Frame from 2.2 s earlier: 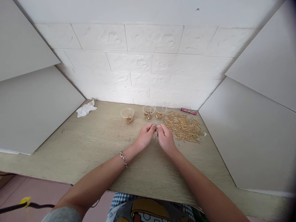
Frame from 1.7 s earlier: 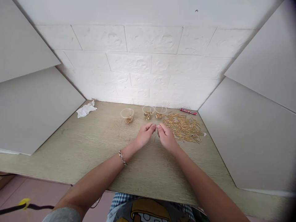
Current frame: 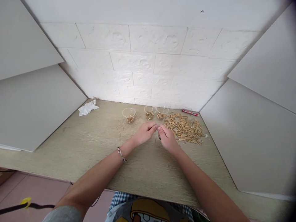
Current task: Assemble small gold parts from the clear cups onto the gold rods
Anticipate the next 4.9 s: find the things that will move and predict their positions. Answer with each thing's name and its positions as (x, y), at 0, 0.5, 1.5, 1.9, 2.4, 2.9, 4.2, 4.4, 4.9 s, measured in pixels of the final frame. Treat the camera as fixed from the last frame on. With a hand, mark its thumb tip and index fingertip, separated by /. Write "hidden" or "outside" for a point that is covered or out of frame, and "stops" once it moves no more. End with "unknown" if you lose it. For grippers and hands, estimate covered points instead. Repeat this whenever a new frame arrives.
left hand: (159, 126)/(154, 133) (159, 126)/(156, 131) (158, 125)/(156, 132) (159, 126)/(156, 133) (158, 126)/(156, 132) (156, 123)/(156, 131) (159, 125)/(163, 129) (158, 125)/(158, 133) (159, 126)/(157, 134)
right hand: (158, 128)/(160, 135) (160, 125)/(160, 133) (160, 126)/(159, 134) (159, 127)/(160, 134) (159, 127)/(161, 135) (160, 126)/(161, 134) (166, 122)/(165, 128) (163, 123)/(164, 131) (161, 124)/(163, 133)

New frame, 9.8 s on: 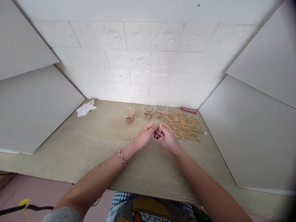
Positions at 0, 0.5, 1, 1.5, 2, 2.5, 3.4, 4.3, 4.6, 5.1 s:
left hand: (159, 124)/(160, 131) (160, 124)/(159, 133) (159, 125)/(157, 134) (160, 125)/(159, 134) (158, 125)/(158, 136) (156, 124)/(155, 128) (156, 126)/(157, 126) stops
right hand: (160, 124)/(162, 131) (160, 124)/(161, 132) (159, 124)/(160, 133) (157, 125)/(161, 131) (157, 125)/(160, 132) (158, 126)/(158, 128) stops

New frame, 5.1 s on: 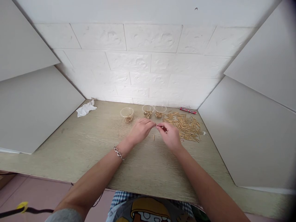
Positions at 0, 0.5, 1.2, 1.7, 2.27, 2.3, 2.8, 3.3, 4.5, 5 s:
right hand: (157, 127)/(156, 127) (157, 127)/(157, 128) (157, 127)/(157, 130) (158, 125)/(159, 132) (159, 124)/(162, 134) (159, 124)/(162, 134) (161, 123)/(162, 135) (161, 126)/(161, 134) stops

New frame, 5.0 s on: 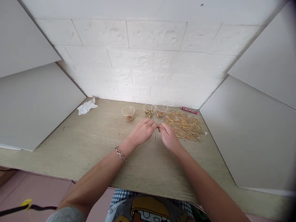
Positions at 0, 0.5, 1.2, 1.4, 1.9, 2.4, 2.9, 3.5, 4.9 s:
small gold metal part: (158, 126) (157, 125) (157, 127) (158, 127) (158, 127) (158, 126) (158, 125) (156, 126) (170, 119)
left hand: (156, 129)/(155, 129) (155, 129)/(154, 128) (154, 128)/(154, 128) (154, 128)/(154, 128) (155, 129)/(154, 129) (155, 129)/(156, 127) (157, 126)/(158, 125) (158, 125)/(155, 128) (141, 112)/(164, 122)
right hand: (160, 125)/(161, 132) (160, 126)/(157, 131) (159, 128)/(157, 130) (159, 128)/(158, 130) (159, 128)/(157, 131) (159, 128)/(157, 130) (159, 128)/(157, 129) (158, 128)/(155, 128) (172, 118)/(171, 118)

